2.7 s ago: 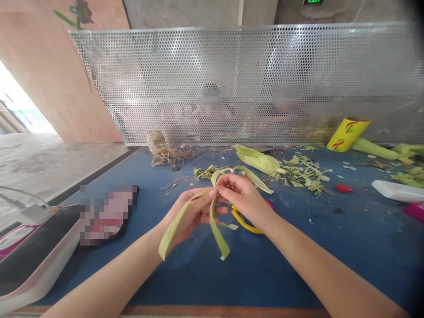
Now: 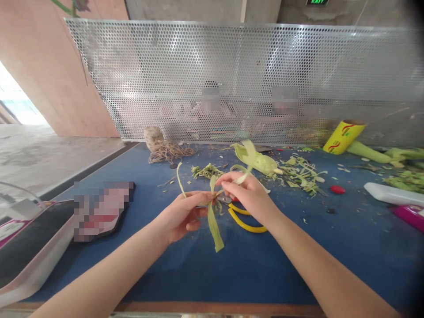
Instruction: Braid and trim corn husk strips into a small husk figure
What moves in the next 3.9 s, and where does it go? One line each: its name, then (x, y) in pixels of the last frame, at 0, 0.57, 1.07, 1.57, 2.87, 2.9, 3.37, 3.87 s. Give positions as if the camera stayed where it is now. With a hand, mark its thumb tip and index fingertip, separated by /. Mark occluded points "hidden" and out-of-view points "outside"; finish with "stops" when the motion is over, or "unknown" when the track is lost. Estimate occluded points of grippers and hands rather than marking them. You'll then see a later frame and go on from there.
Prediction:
pale green corn husk strip braid: (213, 198) (215, 200) (221, 205) (221, 198) (211, 196) (212, 197) (212, 206) (212, 207)
left hand: (216, 198)/(220, 197) (218, 202)/(220, 203) (221, 203)/(225, 204) (220, 196)/(220, 199) (214, 185)/(214, 198) (215, 185)/(214, 199) (218, 191)/(215, 207) (222, 199)/(219, 210)
right hand: (223, 183)/(216, 188) (217, 192)/(208, 179) (218, 186)/(217, 189) (220, 179)/(215, 187) (211, 192)/(222, 188) (211, 194)/(223, 188) (222, 203)/(213, 209) (226, 198)/(218, 192)

